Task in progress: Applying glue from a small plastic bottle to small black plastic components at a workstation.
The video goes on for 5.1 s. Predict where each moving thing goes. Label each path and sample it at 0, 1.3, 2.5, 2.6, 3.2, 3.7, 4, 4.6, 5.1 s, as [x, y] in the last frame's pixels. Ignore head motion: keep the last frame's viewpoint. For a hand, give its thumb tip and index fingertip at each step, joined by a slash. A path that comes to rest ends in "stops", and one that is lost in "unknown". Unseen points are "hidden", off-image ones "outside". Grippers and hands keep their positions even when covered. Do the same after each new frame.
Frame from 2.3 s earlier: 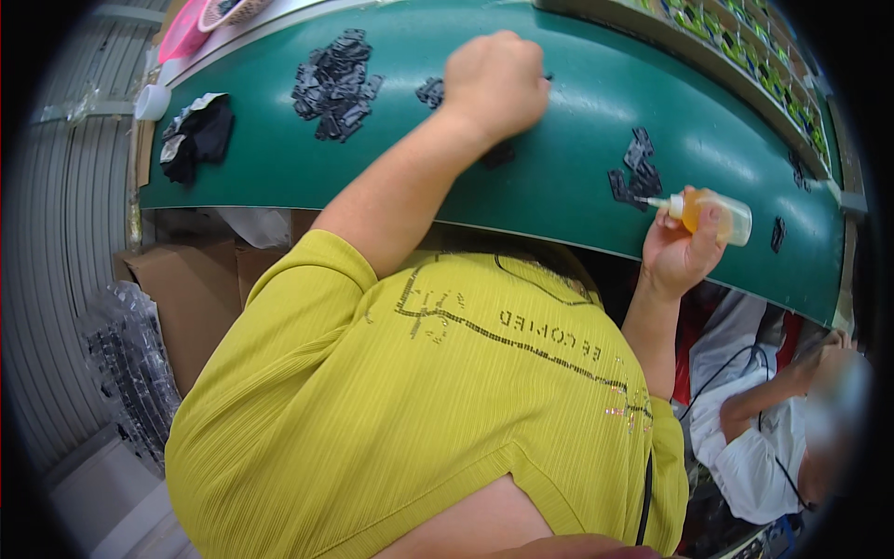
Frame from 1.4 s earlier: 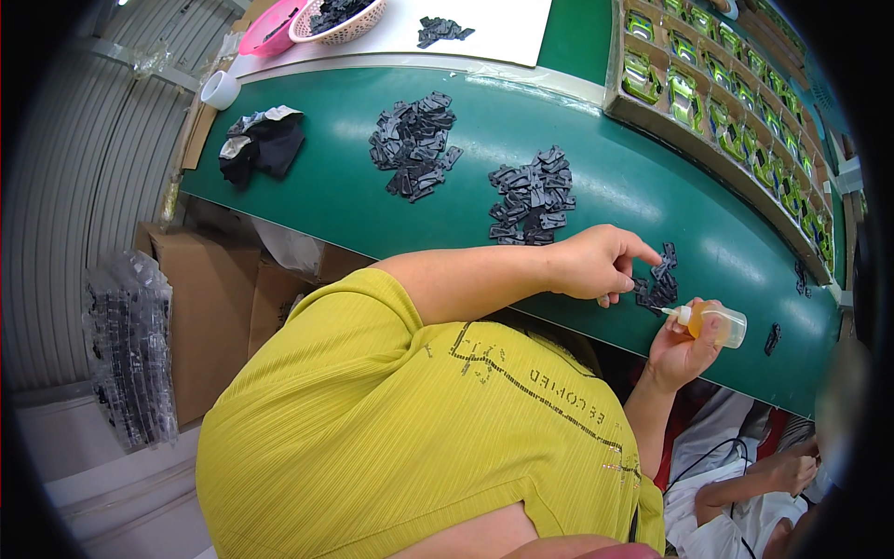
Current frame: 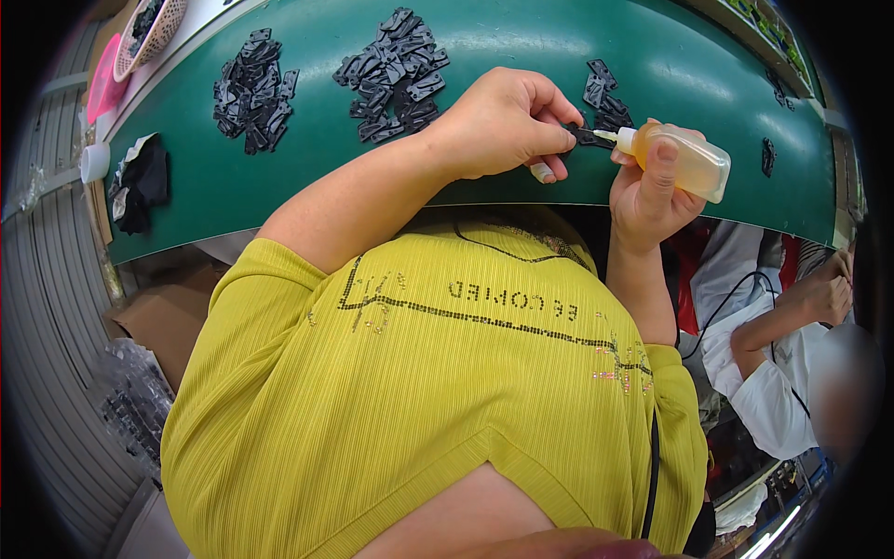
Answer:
small plastic glue bottle: [680, 159] [666, 163] [695, 137] [695, 137] [692, 133] [695, 130] [700, 139] [681, 148] [661, 147]
left hand: [573, 138]/[575, 128] [577, 136]/[576, 124] [428, 16]/[411, 17] [429, 15]/[412, 17] [426, 8]/[410, 13] [583, 84]/[561, 78] [576, 114]/[579, 101] [552, 124]/[555, 108] [555, 135]/[558, 122]
right hand: [663, 146]/[664, 138] [642, 149]/[647, 144] [699, 133]/[684, 118] [699, 132]/[684, 117] [692, 124]/[679, 111] [700, 121]/[682, 106] [708, 134]/[684, 116] [668, 135]/[669, 119] [636, 129]/[638, 119]

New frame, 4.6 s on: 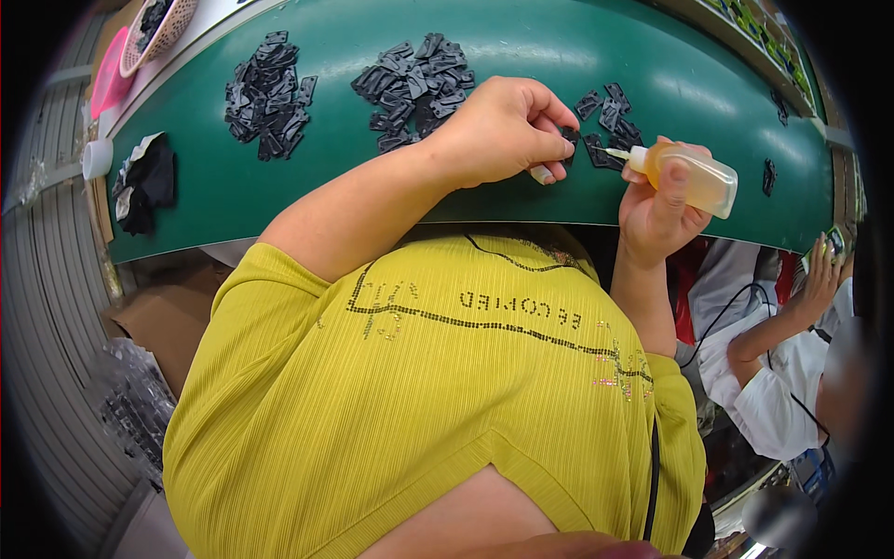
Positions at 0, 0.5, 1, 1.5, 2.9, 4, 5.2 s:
small plastic glue bottle: [690, 177] [672, 176] [674, 172] [669, 180] [709, 182] [680, 179] [670, 184]
left hand: [569, 148]/[571, 130] [571, 158]/[573, 144] [571, 158]/[572, 144] [573, 150]/[571, 133] [474, 61]/[450, 45] [580, 155]/[579, 140] [584, 153]/[582, 142]
right hand: [679, 165]/[680, 149] [650, 158]/[652, 148] [653, 153]/[654, 146] [652, 170]/[654, 158] [706, 177]/[701, 163] [660, 162]/[659, 155] [647, 171]/[648, 162]

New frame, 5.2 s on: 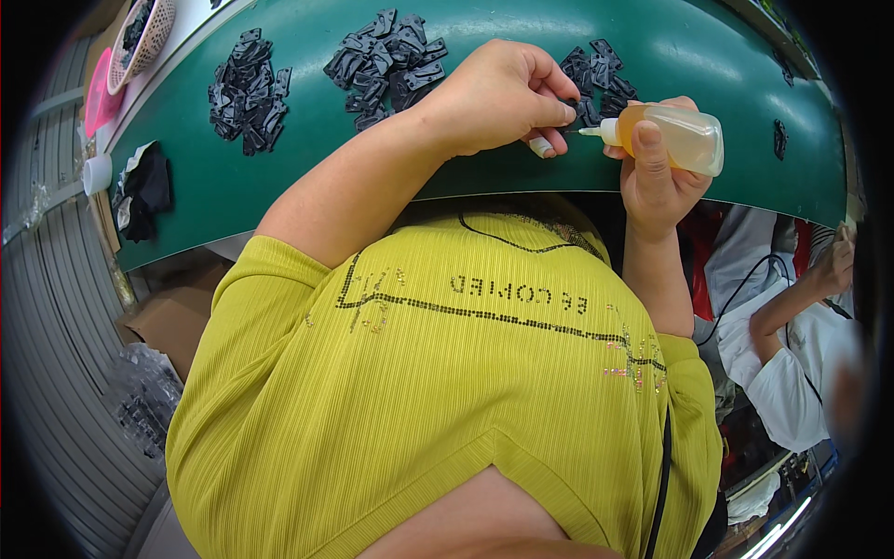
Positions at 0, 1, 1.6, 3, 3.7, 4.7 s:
small plastic glue bottle: [669, 137] [705, 121] [693, 118] [692, 141] [665, 147] [710, 125]
left hand: [573, 112]/[572, 102] [455, 39]/[441, 27] [425, 4]/outside [571, 125]/[569, 114] [570, 120]/[569, 111] [476, 64]/[452, 54]
right hand: [642, 124]/[642, 115] [707, 115]/[691, 100] [687, 111]/[679, 98] [671, 125]/[672, 116] [638, 132]/[641, 119] [709, 119]/[696, 104]

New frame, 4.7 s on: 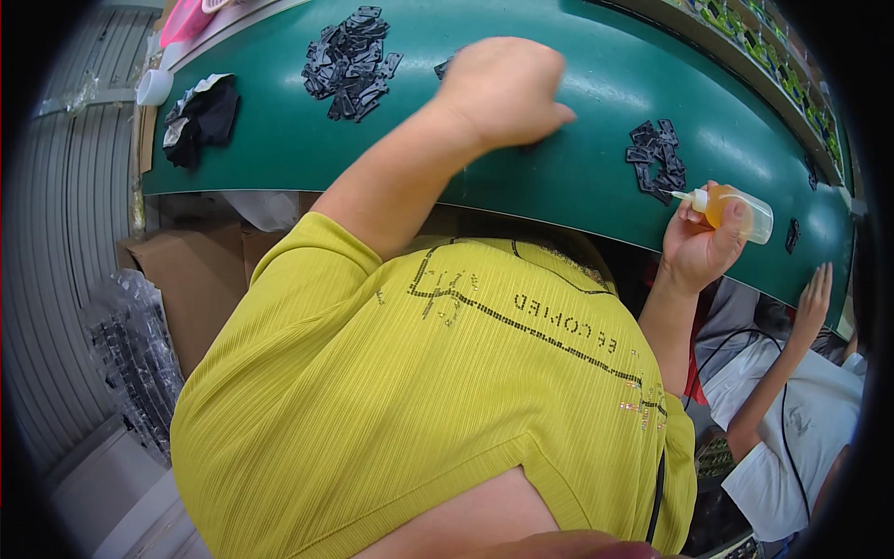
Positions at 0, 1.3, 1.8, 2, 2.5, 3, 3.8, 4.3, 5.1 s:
small plastic glue bottle: [736, 212] [706, 211] [714, 212] [709, 219] [696, 218] [731, 212] [732, 207] [732, 212] [710, 216]
small black plastic component: hidden hidden hidden hidden hidden hidden [534, 63] [618, 135] [626, 180]
left hand: [563, 113]/[545, 98] [619, 186]/[619, 173] [620, 184]/[621, 172] [624, 179]/[622, 168] unknown
right hand: [737, 207]/[729, 193] [691, 192]/[693, 187] [698, 193]/[698, 185] [699, 208]/[702, 196] [676, 201]/[681, 190] [728, 202]/[721, 192] [735, 206]/[726, 190] [732, 206]/[724, 191] [696, 198]/[696, 193]

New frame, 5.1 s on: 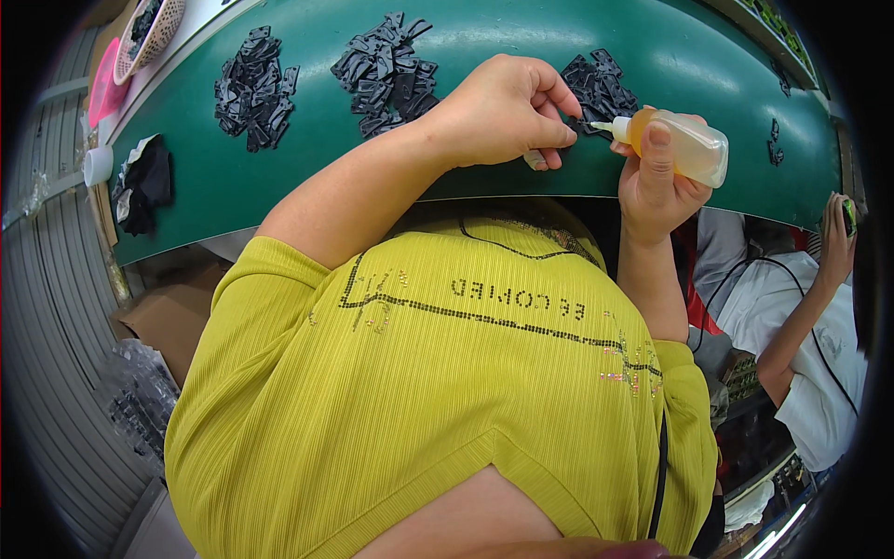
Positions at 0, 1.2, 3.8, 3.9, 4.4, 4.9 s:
right hand: [656, 127]/[655, 122] [642, 138]/[643, 128] [652, 135]/[647, 133] [650, 133]/[647, 133] [658, 131]/[658, 126] [643, 141]/[645, 128]

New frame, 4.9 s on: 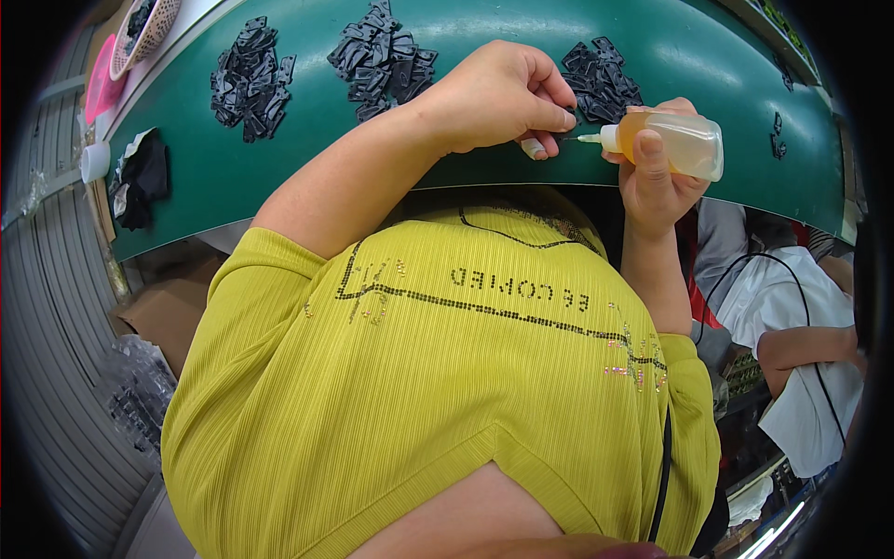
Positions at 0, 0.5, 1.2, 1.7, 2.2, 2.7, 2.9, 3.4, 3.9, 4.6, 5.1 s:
small plastic glue bottle: [669, 144] [664, 142] [693, 132] [715, 123] [708, 118] [707, 118] [707, 118] [706, 123] [683, 129] [671, 127] [669, 138]
small black plastic component: hidden hidden hidden hidden hidden [402, 22] [412, 28] [557, 76] [569, 114] stops
left hand: [574, 120]/[567, 109] [575, 121]/[568, 111] [575, 119]/[567, 109] [576, 85]/[576, 61] [398, 28]/[376, 14] [399, 29]/[386, 15] [404, 32]/[390, 21] [557, 86]/[554, 69] [567, 123]/[566, 109] [569, 125]/[567, 111] [570, 117]/[567, 106]
right hand: [645, 130]/[648, 117] [635, 128]/[637, 117] [678, 123]/[671, 110] [723, 119]/[699, 104] [714, 116]/[696, 100] [712, 113]/[695, 99] [711, 114]/[694, 98] [708, 116]/[695, 101] [666, 111]/[661, 104] [644, 108]/[645, 100] [649, 126]/[648, 116]

